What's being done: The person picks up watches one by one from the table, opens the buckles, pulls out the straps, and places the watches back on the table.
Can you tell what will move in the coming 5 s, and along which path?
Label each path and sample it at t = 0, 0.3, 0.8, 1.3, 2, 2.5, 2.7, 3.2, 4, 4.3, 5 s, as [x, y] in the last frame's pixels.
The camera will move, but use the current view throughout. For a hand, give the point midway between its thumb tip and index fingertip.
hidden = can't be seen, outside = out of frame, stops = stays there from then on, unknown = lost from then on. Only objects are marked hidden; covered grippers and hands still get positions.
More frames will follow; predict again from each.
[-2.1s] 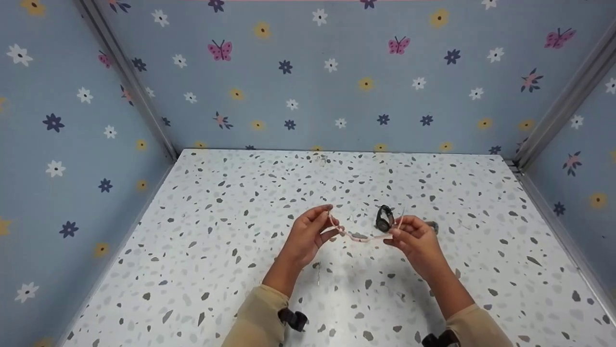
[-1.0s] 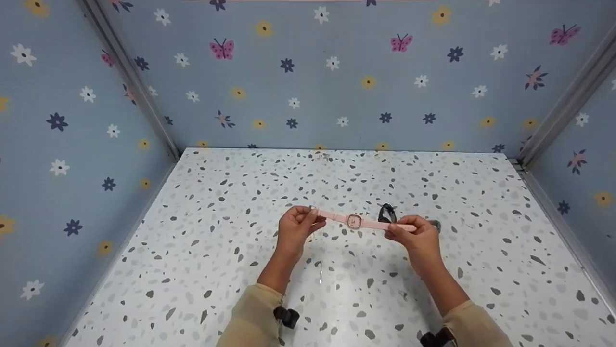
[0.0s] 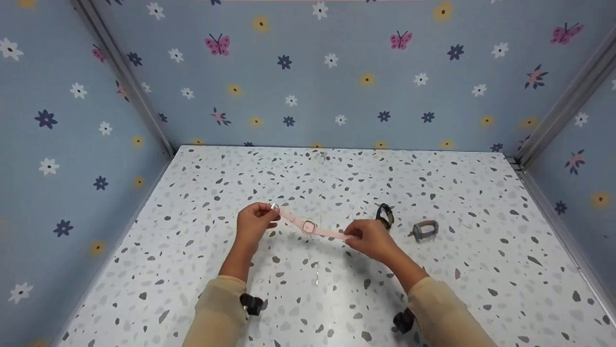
pink watch: [309, 227] [309, 229] [303, 238] stops
left hand: [271, 205] [264, 208] [257, 222] [254, 230] [275, 222] [311, 224] [322, 225] [348, 225] [384, 231] [390, 234] [393, 236]
right hand: [339, 234] [333, 236] [331, 242] [331, 247] [350, 238] [384, 233] [400, 232] [426, 228] [432, 218] [428, 217] [422, 220]

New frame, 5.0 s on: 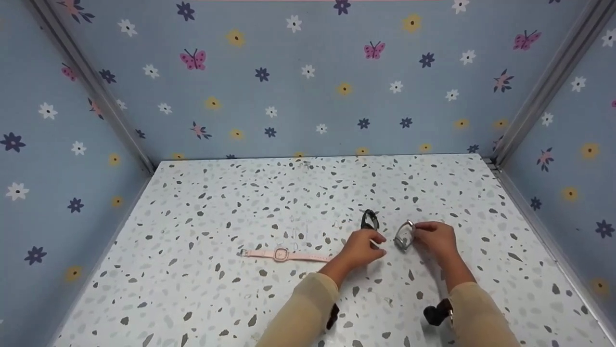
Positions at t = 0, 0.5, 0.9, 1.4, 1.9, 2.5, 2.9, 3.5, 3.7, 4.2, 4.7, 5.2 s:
grey-blue watch: [404, 235] [396, 235] [395, 235] [389, 231] [384, 238] [377, 251] [373, 249] [367, 247] stops
left hand: [378, 242] [381, 231] [381, 232] [377, 231] [369, 228] [360, 238] [359, 236] [356, 234] [355, 234] [353, 234] stops
right hand: [406, 224] [398, 224] [396, 224] [388, 226] [382, 231] [374, 241] [369, 240] [362, 237] [362, 238] [362, 240] [364, 241] [366, 242]

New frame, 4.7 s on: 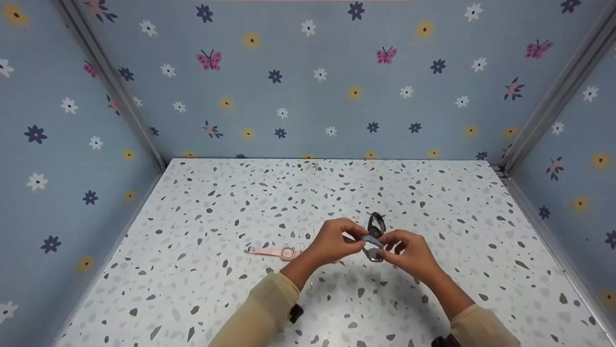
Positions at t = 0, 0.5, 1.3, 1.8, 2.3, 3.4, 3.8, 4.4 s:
left hand: [358, 235] [357, 233] [360, 235] [361, 239] [360, 240] [355, 243] [353, 247] [350, 243]

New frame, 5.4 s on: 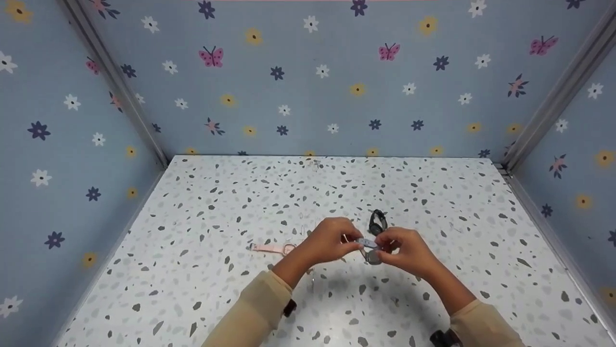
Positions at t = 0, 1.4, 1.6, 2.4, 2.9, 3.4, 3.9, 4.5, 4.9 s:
left hand: [356, 238] [355, 234] [353, 231] [346, 224] [342, 223] [340, 229] stops
right hand: [367, 245] [369, 244] [370, 244] [371, 241] [372, 239] [374, 238] [367, 238] [365, 228] [365, 231]

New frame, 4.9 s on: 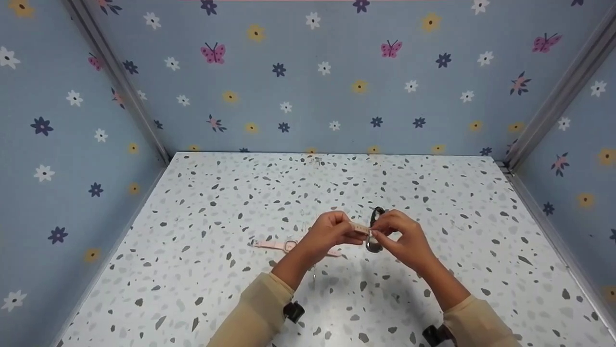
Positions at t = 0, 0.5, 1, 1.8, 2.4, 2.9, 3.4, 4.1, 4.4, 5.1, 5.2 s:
left hand: [345, 225] [346, 224] [345, 225] [345, 224] [348, 221] [346, 221] [348, 223] [354, 236] stops

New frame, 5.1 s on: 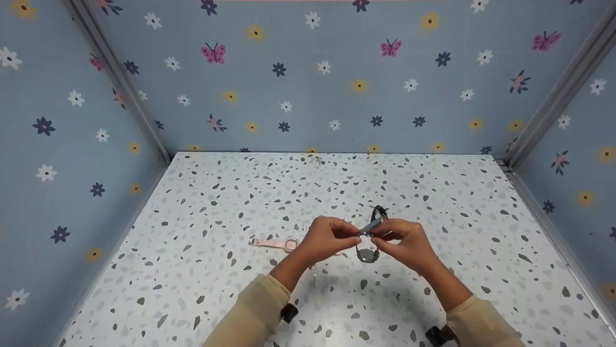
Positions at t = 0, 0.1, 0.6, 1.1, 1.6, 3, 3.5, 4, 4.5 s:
left hand: [354, 233] [353, 232] [349, 231] [349, 229] [348, 231] [344, 229] [338, 227] stops
right hand: [364, 233] [364, 233] [370, 232] [372, 231] [374, 231] [378, 227] [386, 226] [390, 225] [399, 218]

